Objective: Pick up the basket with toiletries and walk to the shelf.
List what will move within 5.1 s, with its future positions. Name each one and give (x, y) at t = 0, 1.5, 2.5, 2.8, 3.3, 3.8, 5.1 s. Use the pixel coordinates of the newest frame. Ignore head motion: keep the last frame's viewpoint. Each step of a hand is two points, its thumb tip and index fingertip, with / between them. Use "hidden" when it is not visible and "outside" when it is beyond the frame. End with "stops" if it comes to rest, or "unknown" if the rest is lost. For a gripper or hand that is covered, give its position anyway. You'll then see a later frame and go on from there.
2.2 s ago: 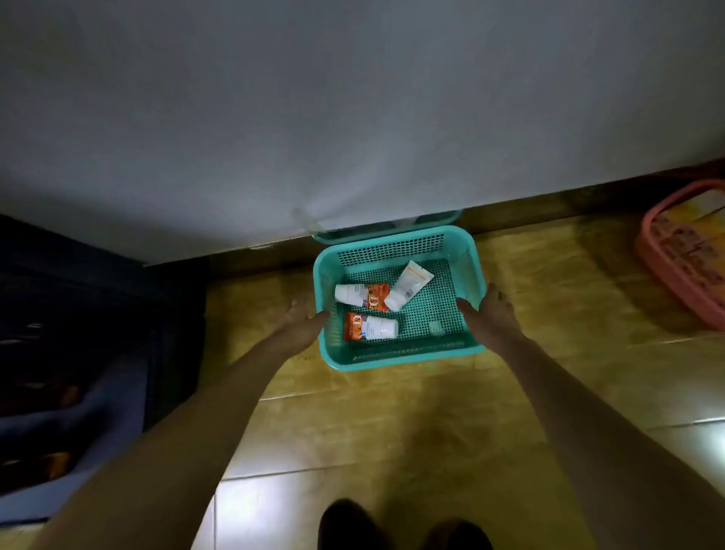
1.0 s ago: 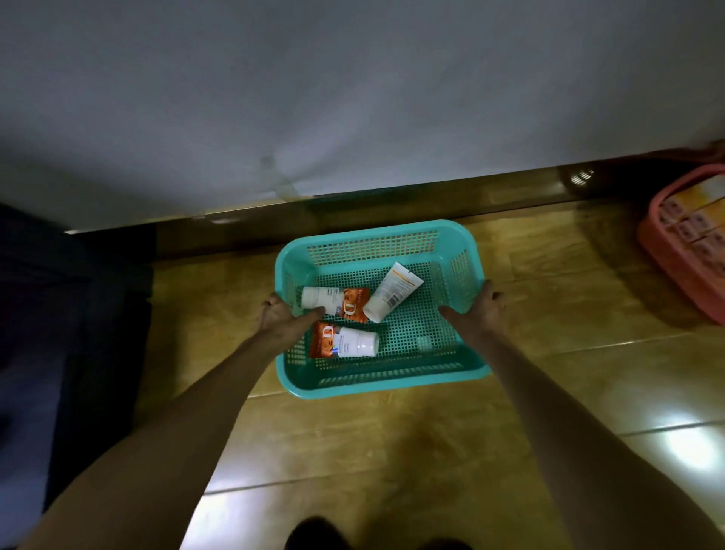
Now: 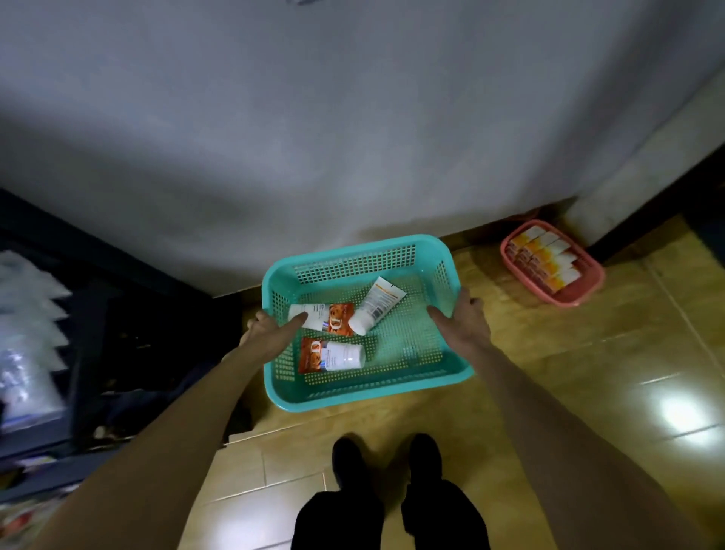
teal plastic basket: (366, 323) outside hidden hidden hidden hidden outside
left hand: (304, 314)/(266, 317) outside unknown
right hand: (428, 308)/(458, 293) outside unknown

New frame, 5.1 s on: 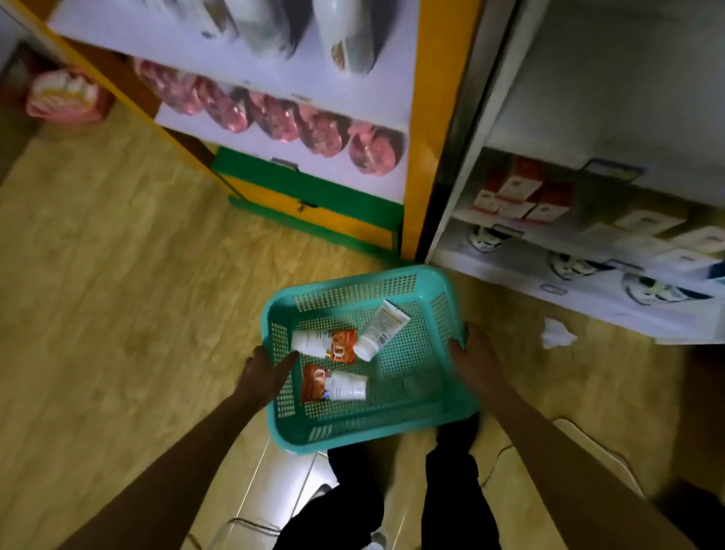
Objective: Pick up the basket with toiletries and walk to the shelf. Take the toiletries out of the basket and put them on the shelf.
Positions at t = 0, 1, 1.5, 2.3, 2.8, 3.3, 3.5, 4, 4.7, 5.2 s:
teal plastic basket: (366, 358) (352, 319) (351, 322) (356, 309) stops
orange and white tube: (325, 345) (325, 345) (325, 345) (321, 328) (324, 325) (315, 323) (295, 319) hidden hidden hidden
orange and white tube: (381, 330) (381, 330) (381, 330) (346, 318) (357, 317) (348, 311) (342, 306) (309, 258) hidden hidden
left hand: (294, 352)/(277, 362) (309, 323)/(303, 328) (300, 311)/(288, 308) (329, 322)/(321, 311) (340, 314)/(327, 316) (334, 314)/(330, 311) (326, 295)/(321, 289) (276, 216)/(283, 214) unknown
right hand: (448, 340)/(457, 330) (395, 303)/(399, 297) (384, 293)/(391, 279) (367, 327)/(366, 321) (375, 316)/(384, 294) (358, 300)/(359, 299) (351, 286)/(350, 288) (347, 210)/(348, 225) unknown

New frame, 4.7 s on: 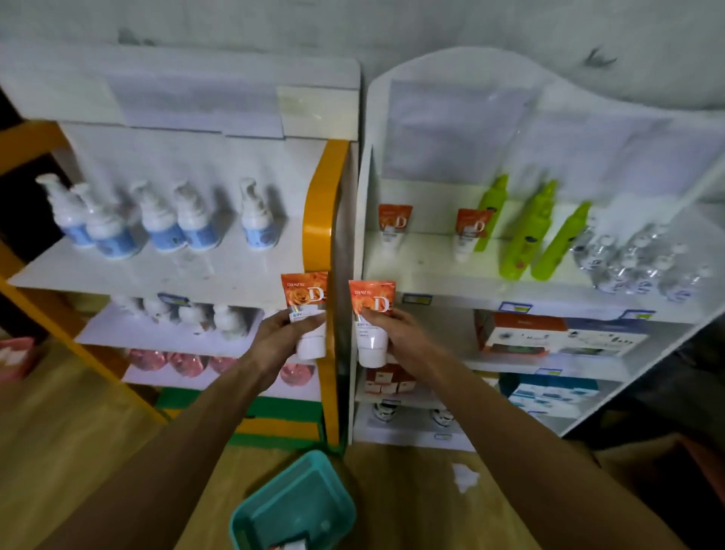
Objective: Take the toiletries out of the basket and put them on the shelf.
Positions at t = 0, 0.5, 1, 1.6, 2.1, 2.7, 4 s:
orange and white tube: (307, 313) (359, 268) (404, 257) (405, 258) (409, 255) (388, 252) (424, 253)
orange and white tube: (372, 322) (419, 284) (453, 260) (478, 260) stops
left hand: (324, 318)/(321, 312) (378, 278)/(370, 263) (416, 270)/(410, 255) (420, 268)/(410, 257) (420, 264)/(414, 252) (392, 249)/(388, 248) (356, 303)/(358, 317)
right hand: (361, 313)/(357, 317) (414, 274)/(414, 273) (446, 256)/(448, 251) (475, 259)/(472, 249) (482, 259)/(494, 247) (421, 283)/(422, 273) (421, 267)/(428, 255)

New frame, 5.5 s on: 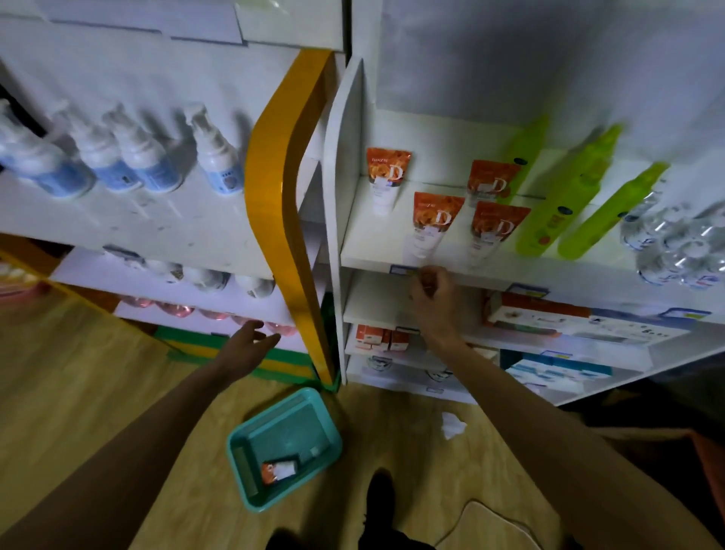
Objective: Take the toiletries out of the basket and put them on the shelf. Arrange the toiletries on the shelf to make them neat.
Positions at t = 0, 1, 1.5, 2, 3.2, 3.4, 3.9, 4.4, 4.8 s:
orange and white tube: (279, 471) (279, 471) (279, 471) (278, 470) (274, 412) (267, 405) (256, 356) (344, 267) (386, 234)
left hand: (277, 336)/(262, 326) (241, 433)/(232, 437) (258, 451)/(260, 460) (268, 460)/(274, 467) (259, 410)/(259, 404) (252, 403)/(250, 396) (235, 344)/(235, 342) (338, 276)/(340, 264) (376, 239)/(377, 234)
right hand: (408, 283)/(410, 278) (287, 431)/(297, 432) (289, 442)/(293, 451) (285, 467)/(291, 467) (281, 435)/(281, 422) (276, 432)/(277, 416) (262, 397)/(268, 368) (349, 313)/(354, 285) (380, 267)/(387, 242)

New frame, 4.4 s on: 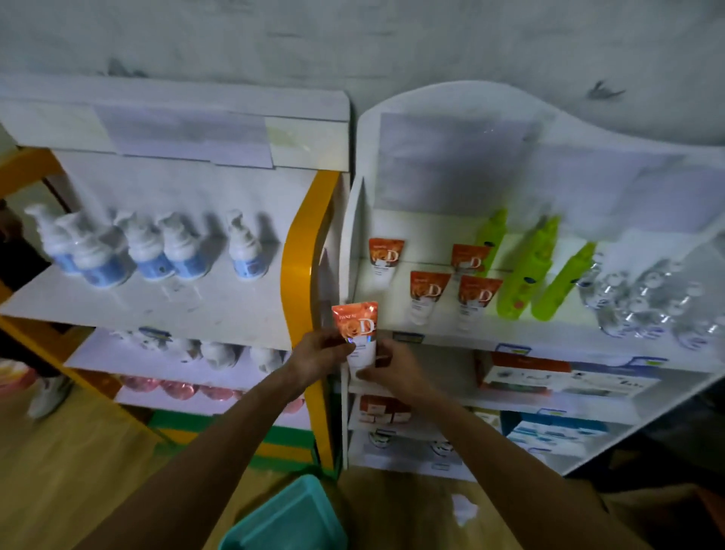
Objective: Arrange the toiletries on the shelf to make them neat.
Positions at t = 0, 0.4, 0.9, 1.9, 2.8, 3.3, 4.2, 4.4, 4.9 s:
orange and white tube: (358, 336) (390, 305) (385, 294) (381, 290) (381, 289) (385, 285) (391, 288) stops
left hand: (354, 343)/(354, 333) (381, 311)/(381, 307) (384, 297)/(376, 292) (386, 304)/(369, 301) (393, 302)/(377, 304) (388, 289)/(372, 278) (408, 245)/(381, 247) (408, 246)/(377, 242) (398, 253)/(386, 244)
right hand: (363, 376)/(365, 351) (386, 335)/(390, 313) (384, 316)/(385, 301) (423, 323)/(422, 319) (454, 315)/(473, 309) (481, 322)/(497, 301) (468, 267)/(485, 266) (465, 268)/(480, 267) (454, 266)/(464, 270)

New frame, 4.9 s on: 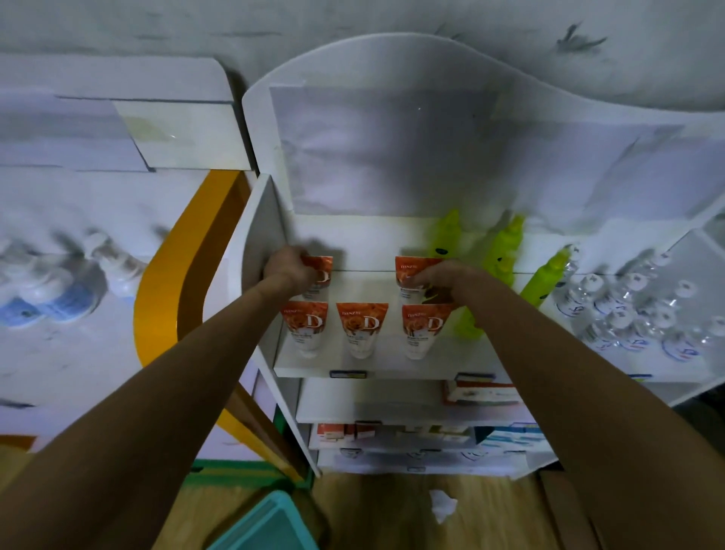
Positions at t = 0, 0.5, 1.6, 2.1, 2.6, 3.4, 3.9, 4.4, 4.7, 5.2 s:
orange and white tube: (421, 329) (421, 329) (421, 329) (417, 329) (420, 331) (416, 333) (407, 340) stops
left hand: (324, 275)/(312, 261) (328, 274)/(315, 263) (342, 284)/(341, 262) (366, 323)/(359, 313) (369, 322)/(362, 312) (368, 330)/(358, 320) (297, 322)/(308, 302) (304, 310)/(301, 291) stops
right hand: (396, 288)/(411, 288) (393, 288)/(408, 286) (383, 287)/(381, 269) (417, 335)/(421, 323) (421, 334)/(424, 321) (416, 336)/(419, 323) (340, 279)/(352, 250) (309, 278)/(315, 269) (315, 276)/(317, 272) (311, 281)/(308, 271)

